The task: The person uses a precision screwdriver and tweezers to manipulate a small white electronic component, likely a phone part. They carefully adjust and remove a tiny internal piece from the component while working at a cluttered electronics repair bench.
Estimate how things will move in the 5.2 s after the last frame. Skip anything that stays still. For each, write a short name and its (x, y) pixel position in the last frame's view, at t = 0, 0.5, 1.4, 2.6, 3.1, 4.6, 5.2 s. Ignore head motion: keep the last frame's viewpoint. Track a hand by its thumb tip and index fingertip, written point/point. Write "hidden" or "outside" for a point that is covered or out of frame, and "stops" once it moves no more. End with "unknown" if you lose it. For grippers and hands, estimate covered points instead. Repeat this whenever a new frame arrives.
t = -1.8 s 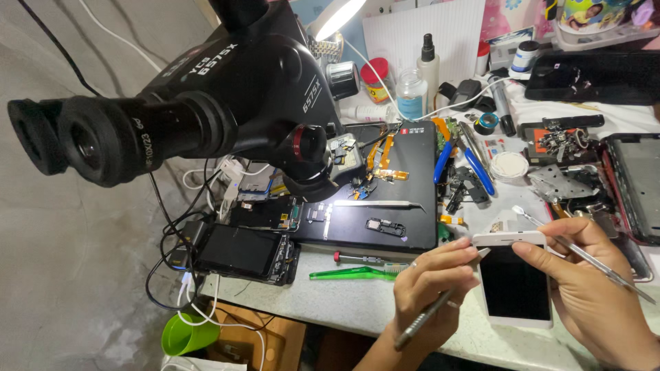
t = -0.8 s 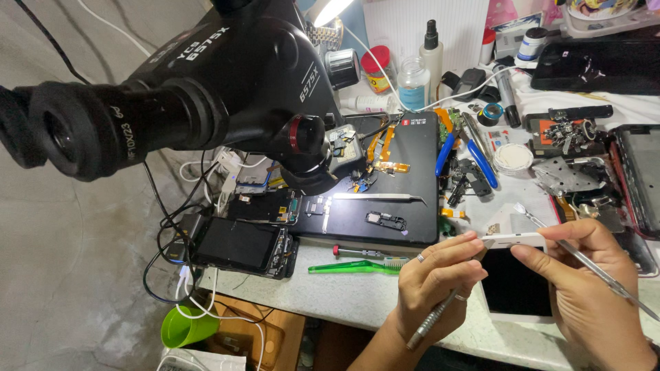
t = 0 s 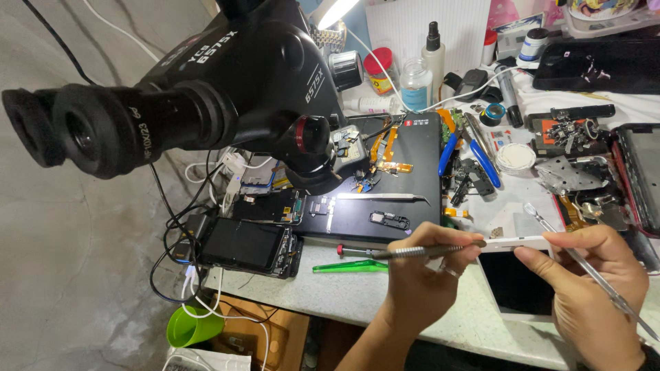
white phone screen assembly: (518, 278) (522, 278) (517, 279) (517, 279) (523, 264) (458, 283) (458, 280)
gray precision tool with ribbed grip: (430, 250) (441, 291) (426, 223) (423, 214) (442, 284) (404, 269) (410, 269)
thin silver pry tool: (591, 271) (592, 271) (591, 273) (591, 274) (616, 257) (532, 219) (532, 219)
left hand: (475, 247)/(466, 242) (485, 262)/(476, 259) (477, 238)/(464, 235) (470, 234)/(459, 227) (490, 293)/(479, 287) (436, 282)/(429, 275) (437, 280)/(429, 273)
right hand: (525, 255)/(551, 252) (527, 254)/(554, 252) (525, 253)/(551, 251) (525, 253)/(551, 252) (553, 236)/(583, 239) (549, 220)/(545, 213) (555, 247)/(551, 230)

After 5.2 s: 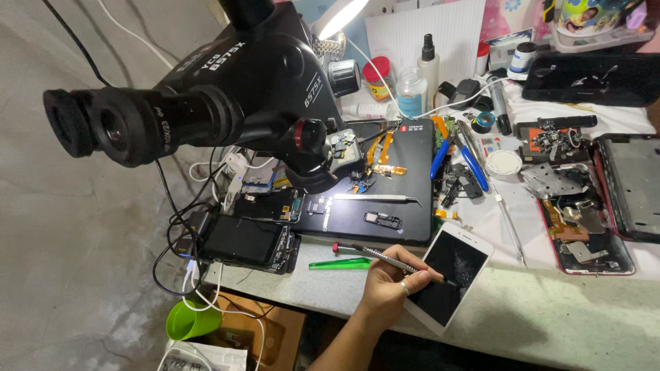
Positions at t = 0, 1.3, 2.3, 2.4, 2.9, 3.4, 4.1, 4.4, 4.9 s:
white phone screen assembly: (448, 275) (452, 276) (475, 275) (478, 276) (489, 281) (488, 283) (489, 282) stops
gray precision tool with ribbed grip: (402, 265) (401, 263) (422, 291) (426, 293) (408, 277) (423, 295) (418, 307) (419, 310) (433, 325)
left hand: (428, 275)/(420, 268) (430, 274)/(424, 269) (464, 297)/(455, 291) (468, 301)/(459, 293) (450, 261)/(444, 251) (463, 267)/(454, 259) (460, 273)/(455, 267) (461, 273)/(455, 267) (455, 289)/(462, 276)
right hand: (535, 242)/(533, 227) (495, 258)/(499, 234) (493, 238)/(483, 233) (490, 234)/(479, 232) (485, 239)/(482, 233) (476, 253)/(479, 241) (482, 255)/(486, 245) (482, 256)/(486, 248) (478, 261)/(490, 256)

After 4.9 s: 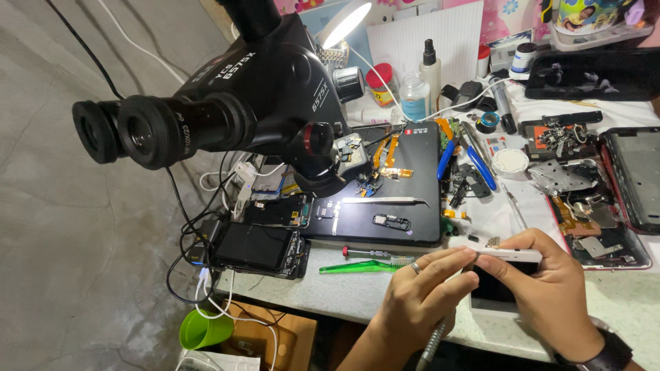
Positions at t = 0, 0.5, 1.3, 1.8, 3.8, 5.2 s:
white phone screen assembly: (503, 278) (494, 281) (500, 282) (497, 279) outside (501, 272)
gray precision tool with ribbed grip: (442, 325) (414, 290) (427, 277) (456, 306) (472, 206) (436, 312)
left hand: (464, 287)/(470, 274) (462, 268)/(455, 261) (464, 257)/(462, 251) (466, 275)/(467, 263) (470, 234)/(459, 230) (478, 282)/(468, 274)
right hand: (486, 260)/(498, 254) (482, 263)/(491, 255) (485, 270)/(497, 257) (481, 275)/(491, 261) outside (497, 255)/(502, 241)

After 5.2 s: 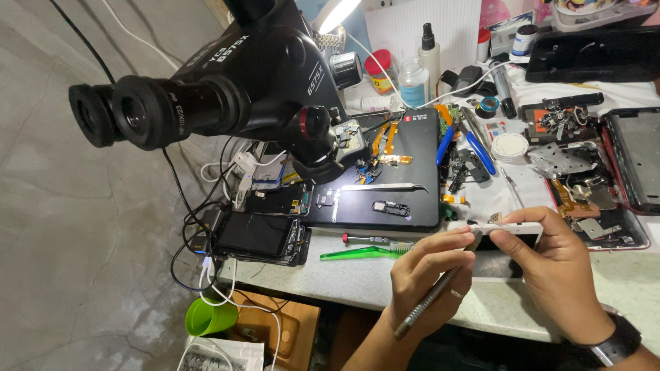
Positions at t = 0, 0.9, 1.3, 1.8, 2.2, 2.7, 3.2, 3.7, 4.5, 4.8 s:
gray precision tool with ribbed grip: (436, 290) (449, 288) (432, 293) (424, 280) (428, 287) (429, 278) (435, 197) (444, 254) (446, 183) (437, 231)
left hand: (478, 260)/(467, 252) (463, 271)/(479, 265) (466, 258)/(459, 256) (460, 259)/(446, 256) (461, 261)/(448, 257) (470, 254)/(452, 251) (466, 228)/(450, 199) (470, 248)/(473, 244) (472, 221)/(458, 195) (462, 236)/(448, 222)

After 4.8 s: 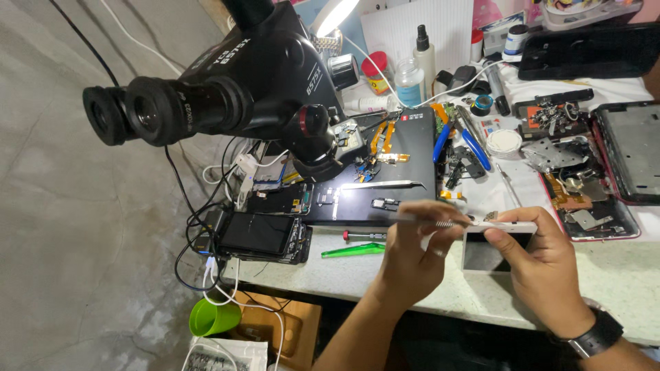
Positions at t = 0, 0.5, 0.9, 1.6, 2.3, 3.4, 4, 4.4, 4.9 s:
gray precision tool with ribbed grip: (432, 222) (411, 243) (420, 265) (422, 265) (422, 259) (434, 271) (421, 180) (426, 180) (427, 189)
left hand: (456, 226)/(442, 213) (455, 236)/(435, 231) (459, 237)/(439, 238) (463, 239)/(440, 240) (464, 233)/(445, 232) (463, 234)/(449, 241) (456, 209)/(439, 185) (460, 212)/(441, 185) (460, 216)/(445, 193)

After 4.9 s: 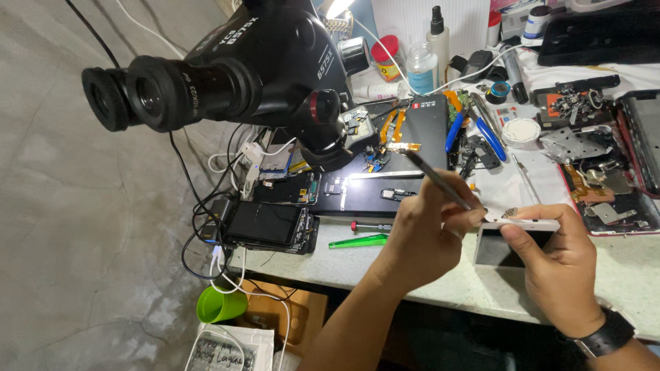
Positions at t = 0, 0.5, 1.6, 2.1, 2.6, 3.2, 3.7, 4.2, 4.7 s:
white phone screen assembly: (515, 243) (512, 245) (513, 251) (515, 248) (514, 249) (516, 246) (526, 236) stops
gray precision tool with ribbed grip: (442, 184) (449, 169) (457, 180) (425, 263) (419, 234) (422, 272) (435, 242) (459, 238) (462, 239)
left hand: (477, 213)/(462, 189) (480, 211)/(467, 183) (481, 223)/(471, 196) (469, 250)/(447, 247) (467, 245)/(441, 228) (464, 262)/(442, 256) (480, 236)/(454, 231) (500, 226)/(476, 221) (500, 220)/(479, 220)
right hand: (506, 230)/(519, 215) (507, 236)/(519, 222) (510, 244)/(521, 231) (514, 242)/(526, 233) (517, 249)/(527, 235) (522, 242)/(527, 238) (557, 214)/(551, 221) (559, 211)/(546, 210) (555, 215)/(545, 216)

